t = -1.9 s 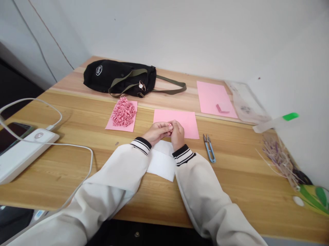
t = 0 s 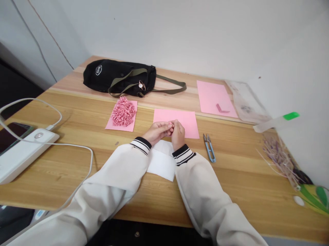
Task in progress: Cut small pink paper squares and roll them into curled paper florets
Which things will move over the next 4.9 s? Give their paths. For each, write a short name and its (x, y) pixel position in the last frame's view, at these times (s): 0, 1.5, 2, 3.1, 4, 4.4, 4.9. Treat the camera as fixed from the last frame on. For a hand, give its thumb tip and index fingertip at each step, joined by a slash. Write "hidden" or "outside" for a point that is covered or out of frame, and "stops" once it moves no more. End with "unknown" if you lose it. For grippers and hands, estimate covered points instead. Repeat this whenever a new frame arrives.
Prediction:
small pink paper floret: (172, 124) (172, 124) (172, 124) (164, 124) (169, 138) (167, 136) (167, 138)
left hand: (173, 126)/(173, 128) (172, 126)/(173, 128) (172, 126)/(172, 128) (165, 122)/(164, 127) (170, 140)/(167, 139) (170, 138)/(166, 138) (170, 141)/(166, 140)
right hand: (177, 118)/(169, 125) (177, 119)/(169, 125) (177, 119)/(169, 125) (177, 125)/(168, 126) (177, 133)/(170, 139) (173, 135)/(169, 141) (172, 137)/(170, 141)

